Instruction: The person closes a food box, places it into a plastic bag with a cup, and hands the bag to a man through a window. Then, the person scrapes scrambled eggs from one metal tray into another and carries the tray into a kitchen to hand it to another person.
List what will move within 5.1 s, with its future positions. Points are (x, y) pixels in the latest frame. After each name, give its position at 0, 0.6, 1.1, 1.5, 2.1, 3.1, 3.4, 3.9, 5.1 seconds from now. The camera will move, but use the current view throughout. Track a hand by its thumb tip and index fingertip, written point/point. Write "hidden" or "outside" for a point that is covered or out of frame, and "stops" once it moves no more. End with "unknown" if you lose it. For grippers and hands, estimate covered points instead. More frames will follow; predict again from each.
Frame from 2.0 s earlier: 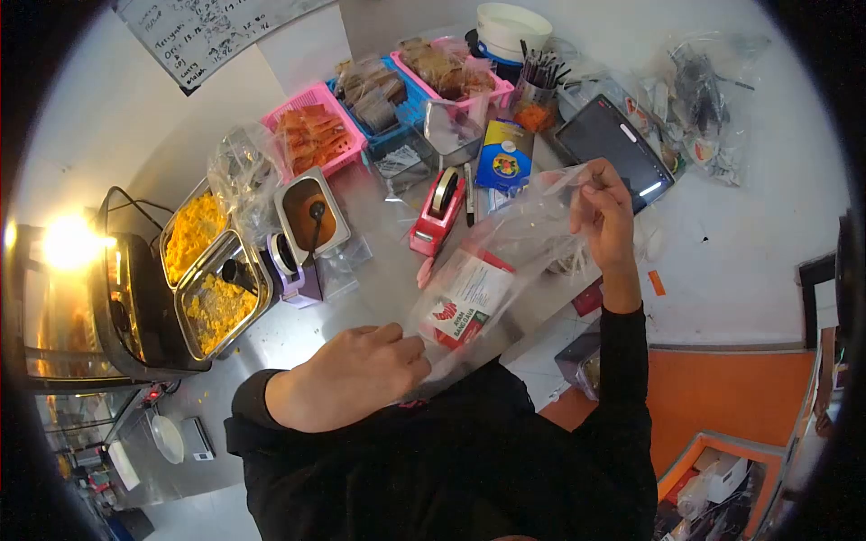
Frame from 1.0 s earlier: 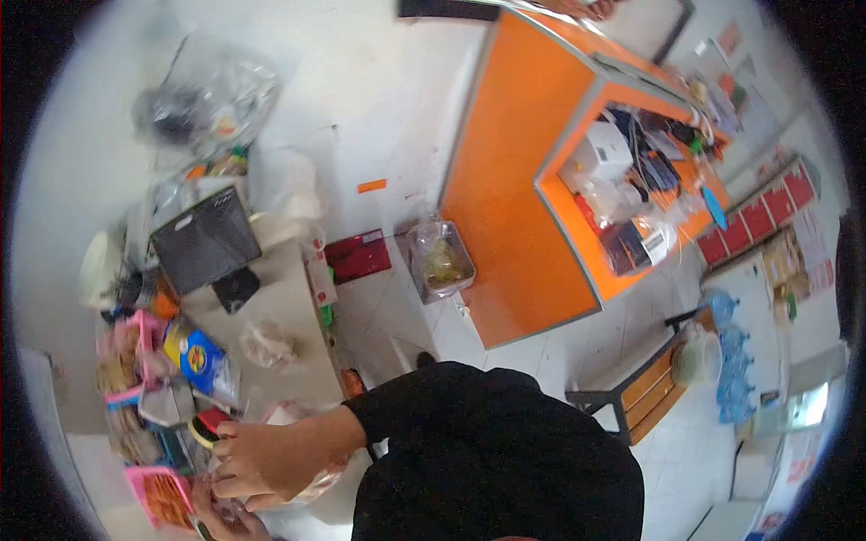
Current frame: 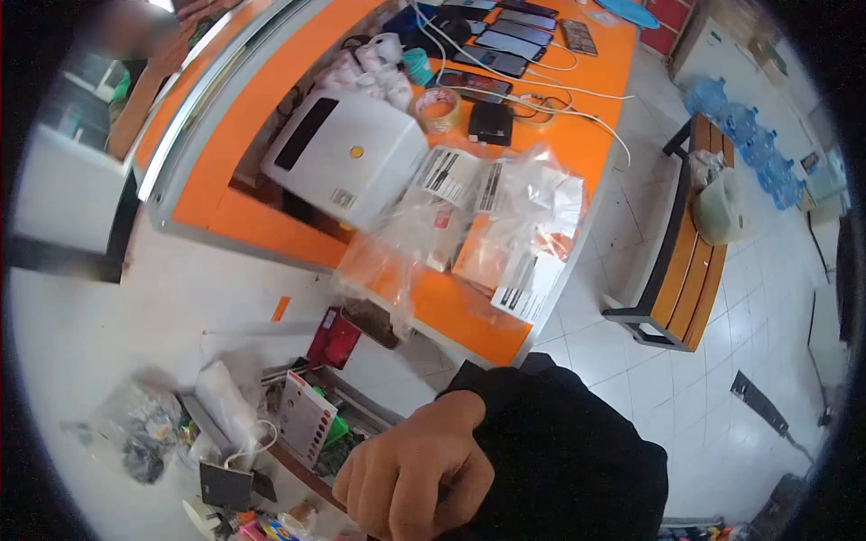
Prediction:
bagged order with orange box and receipt: (521, 243) (517, 240) (519, 174) outside (165, 53) hidden hidden hidden hidden
left hand: (252, 526)/(202, 531) (363, 417)/(341, 362) (353, 454)/(343, 413) (343, 458)/(315, 420) (310, 525)/(298, 510) outside outside outside outside
right hand: (437, 530)/(408, 539) (513, 224)/(506, 169) (530, 115)/(517, 75) unknown

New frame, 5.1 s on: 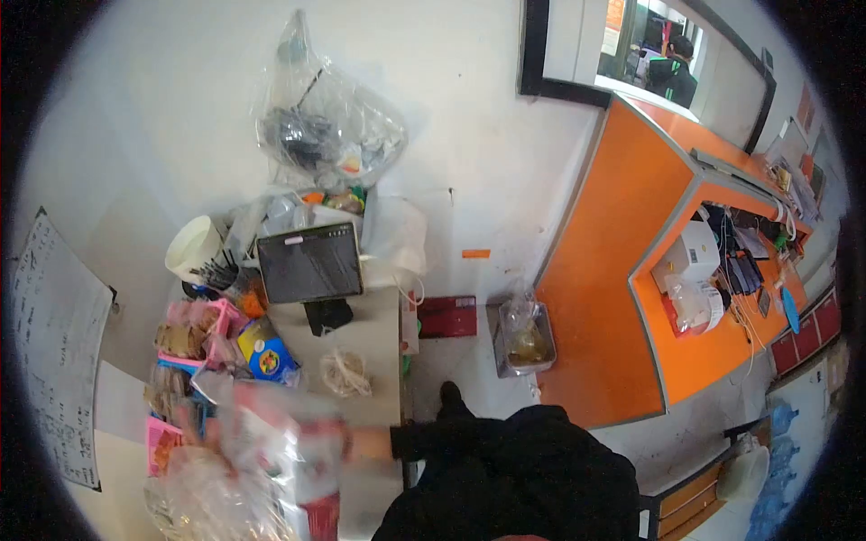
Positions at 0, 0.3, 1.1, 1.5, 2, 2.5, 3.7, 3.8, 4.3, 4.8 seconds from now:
clear plastic bag with red and white food box: (277, 460) (329, 495) (344, 476) (354, 476) (357, 462) (360, 459) (366, 445) (355, 443) (335, 441) (345, 441)
plastic-wrapped drink cup: (345, 373) (345, 373) (345, 373) (345, 373) (345, 373) (324, 368) (318, 451) (307, 453) (316, 451) (322, 451)
left hand: (238, 484)/(221, 466) (302, 500)/(288, 485) (361, 465)/(341, 461) (359, 463)/(341, 462) (355, 454)/(338, 458) (362, 450)/(345, 456) (371, 431)/(355, 430) (374, 435)/(358, 432) (347, 436)/(333, 424) (353, 433)/(339, 427)
right hand: (307, 420)/(276, 433) (368, 467)/(361, 464) (331, 347)/(322, 324) (336, 349)/(306, 335) (320, 346)/(306, 319) (302, 350)/(293, 350) (335, 433)/(310, 436) (314, 427)/(294, 440) (225, 442)/(221, 441) (202, 430)/(199, 430)

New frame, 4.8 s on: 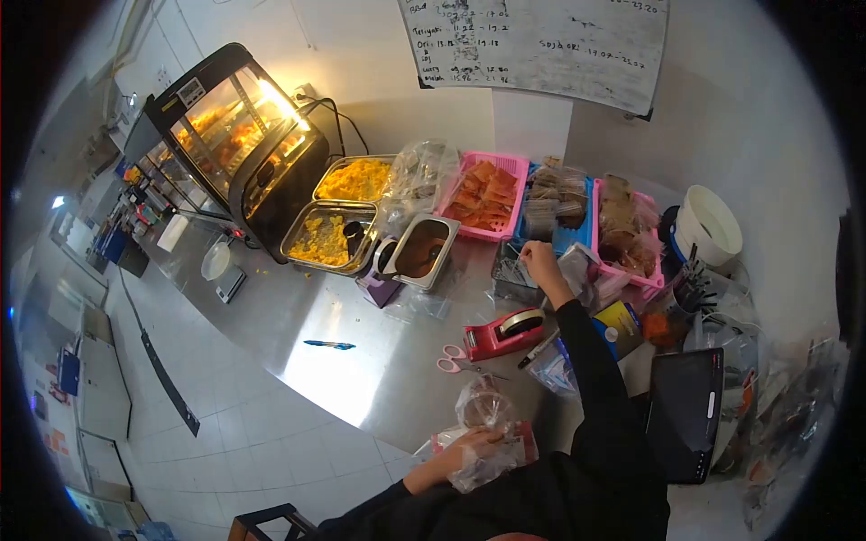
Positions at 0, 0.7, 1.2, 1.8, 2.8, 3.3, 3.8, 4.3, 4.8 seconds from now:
clear plastic bag with red and white food box: (484, 450) (481, 456) (478, 470) (476, 462) (479, 449) (476, 451) (474, 449) (472, 454) (484, 445)
plastic-wrapped drink cup: (483, 406) (477, 401) (474, 401) (477, 402) (481, 400) (479, 398) (477, 398) (479, 398) (511, 405)
left hand: (489, 462)/(501, 450) (494, 456)/(500, 442) (498, 463)/(502, 442) (488, 456)/(485, 433) (473, 449)/(459, 435) (470, 450)/(458, 435) (472, 454)/(464, 429) (460, 471)/(454, 464) (489, 338)/(488, 327)
right hand: (524, 255)/(524, 251) (497, 435)/(494, 427) (497, 420)/(497, 418) (497, 448)/(508, 418) (488, 459)/(486, 454) (488, 460)/(486, 455) (485, 460)/(483, 455) (488, 458)/(498, 450) (494, 448)/(519, 431)

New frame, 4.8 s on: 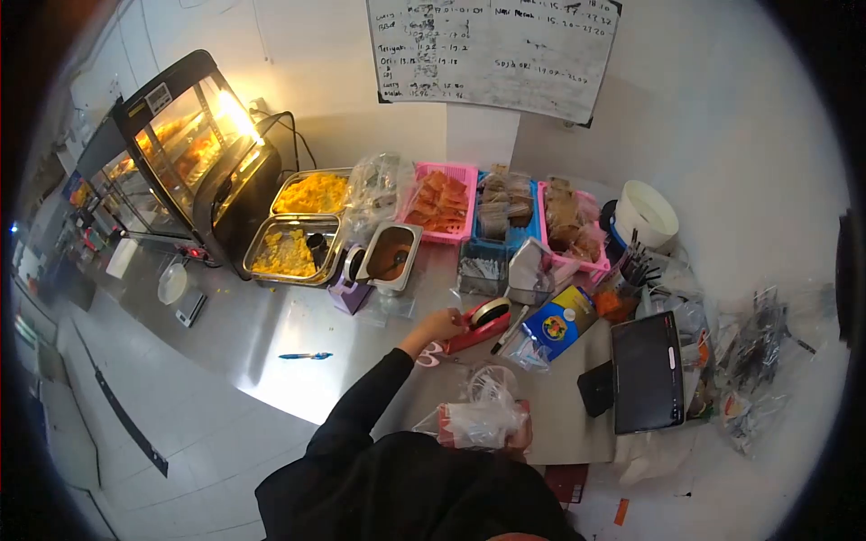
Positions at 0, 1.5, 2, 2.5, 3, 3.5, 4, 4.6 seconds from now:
clear plastic bag with red and white food box: (482, 422) (479, 427) hidden hidden hidden outside hidden hidden
left hand: (464, 328)/(461, 319) (427, 328)/(416, 307) (407, 388)/(413, 365) outside outside outside outside outside
right hand: (492, 422)/(509, 405) (509, 423)/(533, 414) unknown

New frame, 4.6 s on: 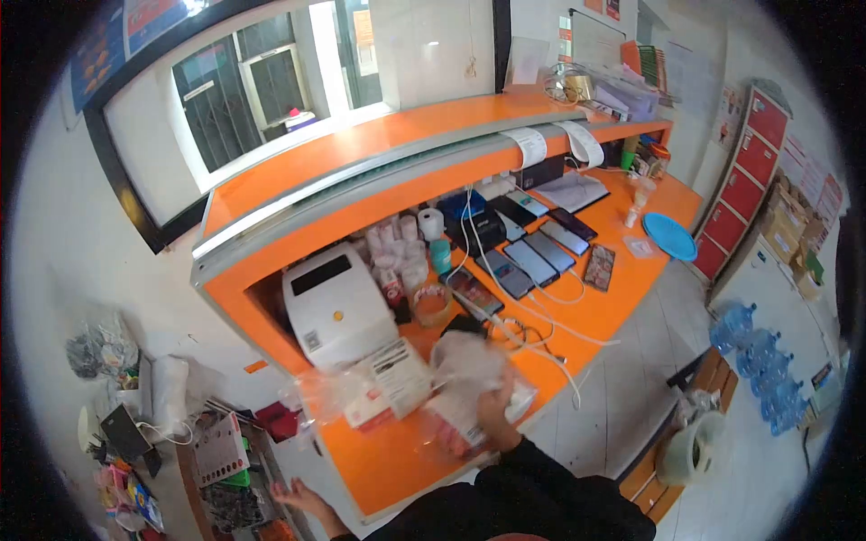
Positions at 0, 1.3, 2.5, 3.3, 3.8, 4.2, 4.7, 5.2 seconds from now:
white printed receipt: (528, 146) (548, 383) (542, 407) (529, 428) (536, 425) (529, 415) (521, 414) (507, 419)
left hand: (293, 480)/(273, 481) (551, 436)/(506, 474) (430, 457)/(406, 481) (496, 463)/(448, 458) (512, 461)/(461, 454) (502, 454)/(459, 445) (502, 461)/(462, 452) (502, 454)/(458, 464)
right hand: (479, 385)/(493, 360) (562, 381)/(553, 370) (552, 390)/(537, 404) (529, 410)/(490, 417) (538, 411)/(496, 422) (527, 396)/(503, 405) (518, 388)/(500, 391) (501, 389)/(485, 369)

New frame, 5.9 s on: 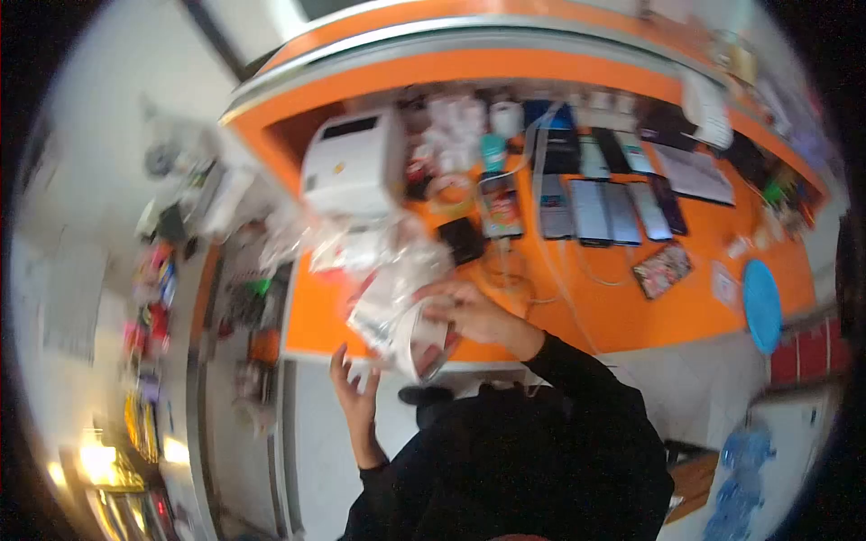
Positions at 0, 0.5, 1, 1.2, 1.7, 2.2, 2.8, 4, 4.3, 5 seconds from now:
white printed receipt: (417, 338) (383, 354) (420, 342) (437, 346) (443, 340) (413, 358) hidden hidden hidden hidden
left hand: (378, 372)/(340, 348) (417, 424)/(408, 358) (430, 383)/(464, 357) (462, 404)/(476, 372) (353, 376)/(350, 361) (392, 365)/(381, 345) (303, 395)/(318, 373) (151, 448)/(153, 445) (153, 453)/(154, 450) (147, 441)/(155, 445)
right hand: (426, 320)/(411, 300) (404, 337)/(385, 330) (441, 344)/(419, 310) (475, 319)/(449, 278) (464, 301)/(447, 298) (412, 327)/(405, 325) (269, 311)/(269, 297) (130, 398)/(129, 398) (142, 411)/(134, 404) (141, 404)/(139, 411)

